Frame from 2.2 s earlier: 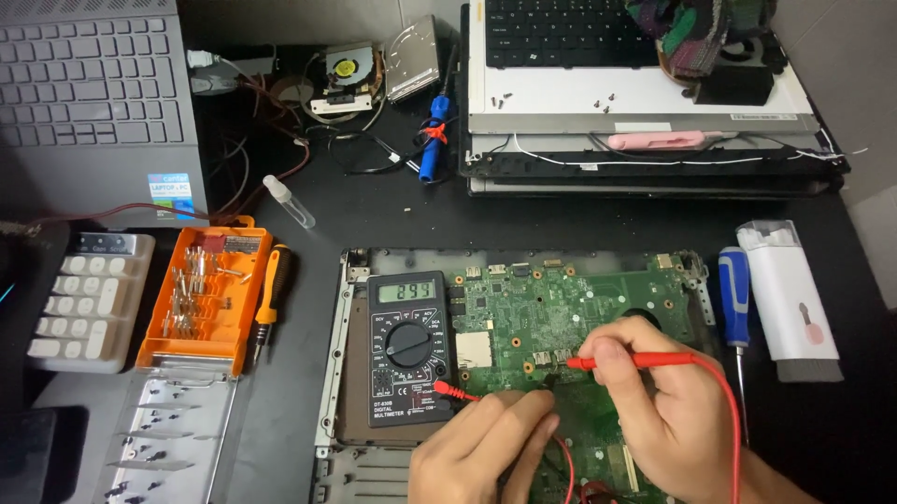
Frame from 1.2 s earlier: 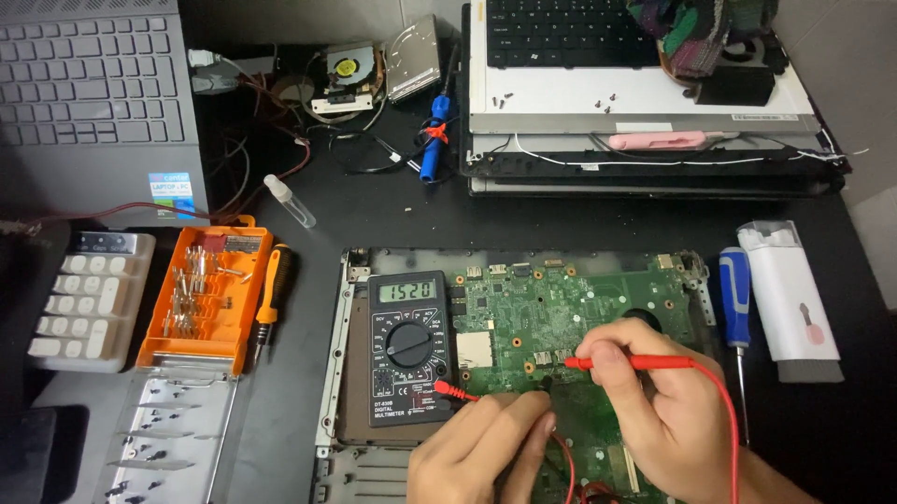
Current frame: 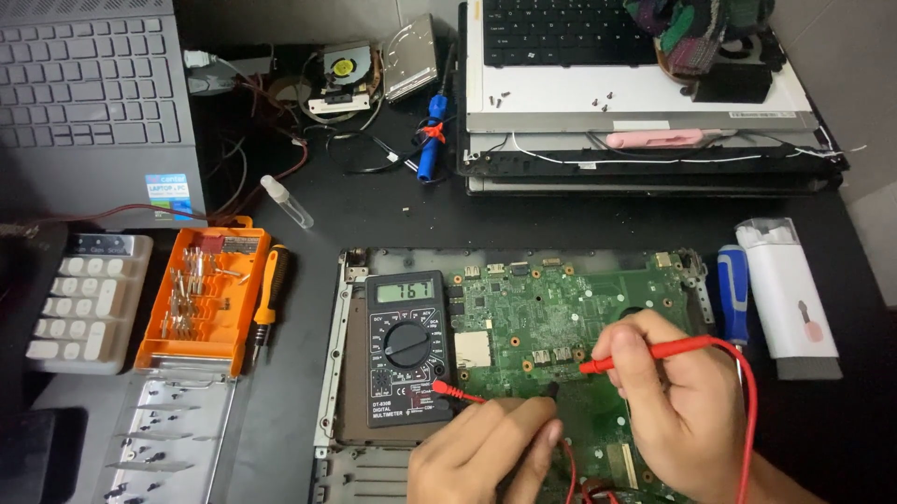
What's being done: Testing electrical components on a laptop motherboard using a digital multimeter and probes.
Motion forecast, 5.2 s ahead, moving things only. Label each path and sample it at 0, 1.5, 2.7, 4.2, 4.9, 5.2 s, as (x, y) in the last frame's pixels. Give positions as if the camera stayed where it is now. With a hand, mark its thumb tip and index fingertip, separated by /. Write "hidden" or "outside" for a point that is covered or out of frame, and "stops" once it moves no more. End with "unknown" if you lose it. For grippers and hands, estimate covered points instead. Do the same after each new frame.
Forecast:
red multimeter probe: (653, 351) (641, 354) (638, 356) (653, 365) stops
right hand: (629, 332)/(599, 365) (611, 334)/(591, 368) (602, 340)/(595, 372) (618, 348)/(600, 373) stops

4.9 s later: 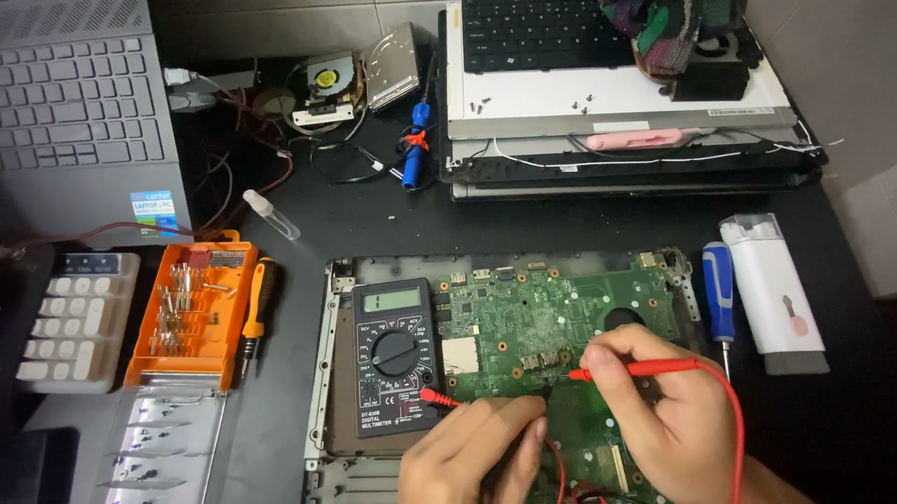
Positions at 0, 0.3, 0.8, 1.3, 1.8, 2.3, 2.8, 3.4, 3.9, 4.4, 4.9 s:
red multimeter probe: (634, 368) (633, 371) (633, 374) (632, 373) (631, 373) (631, 372) (631, 373) (638, 369) (633, 376) (619, 387) (600, 400)
black multimeter probe: (510, 451) (510, 451) (510, 452) (510, 453) (510, 450) (510, 450) (510, 450) (508, 452) (492, 464) (480, 457) (474, 454)
left hand: (538, 417)/(547, 413) (541, 418)/(547, 413) (539, 417)/(544, 412) (542, 418)/(547, 413) (541, 414)/(547, 416) (538, 413)/(548, 413) (536, 413)/(546, 416) (536, 416)/(544, 415) (516, 419)/(532, 426) (503, 411)/(519, 419) (493, 408)/(510, 407)
right hand: (600, 353)/(588, 374) (599, 355)/(584, 373) (597, 357)/(585, 372) (593, 357)/(585, 373) (590, 358)/(583, 370) (590, 359)/(584, 368) (592, 359)/(583, 365) (600, 353)/(589, 365) (591, 359)/(584, 377) (576, 373)/(571, 383) (559, 391)/(550, 382)

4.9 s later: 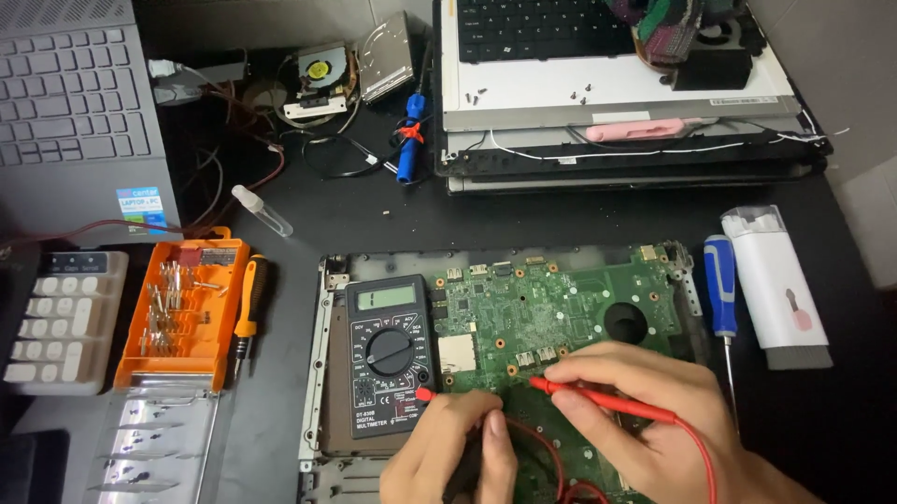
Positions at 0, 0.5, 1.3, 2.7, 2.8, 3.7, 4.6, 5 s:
red multimeter probe: (600, 399) (602, 395) (615, 389) (607, 391) (607, 391) (608, 391) (607, 392) (636, 377)
left hand: (490, 409)/(508, 407) (500, 404)/(516, 408) stops
right hand: (558, 390)/(549, 381) (563, 383)/(549, 374) (584, 379)/(562, 375) (570, 381)/(557, 378) (571, 381)/(554, 378) (572, 381)/(555, 378) (574, 382)/(554, 377) (602, 359)/(579, 359)

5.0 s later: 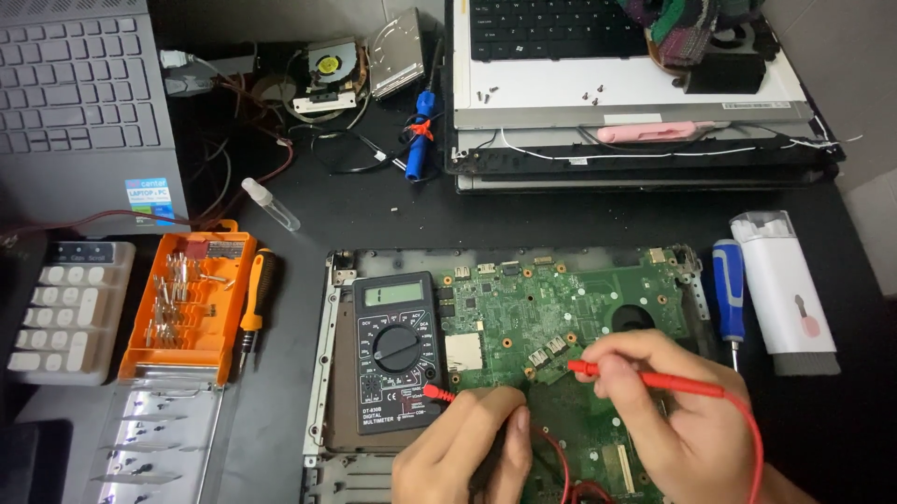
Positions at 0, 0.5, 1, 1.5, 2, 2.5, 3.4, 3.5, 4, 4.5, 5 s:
black multimeter probe: (493, 452) (504, 454) (509, 451) stops
left hand: (513, 404)/(529, 414) (528, 412)/(539, 412) (535, 411)/(543, 410) stops

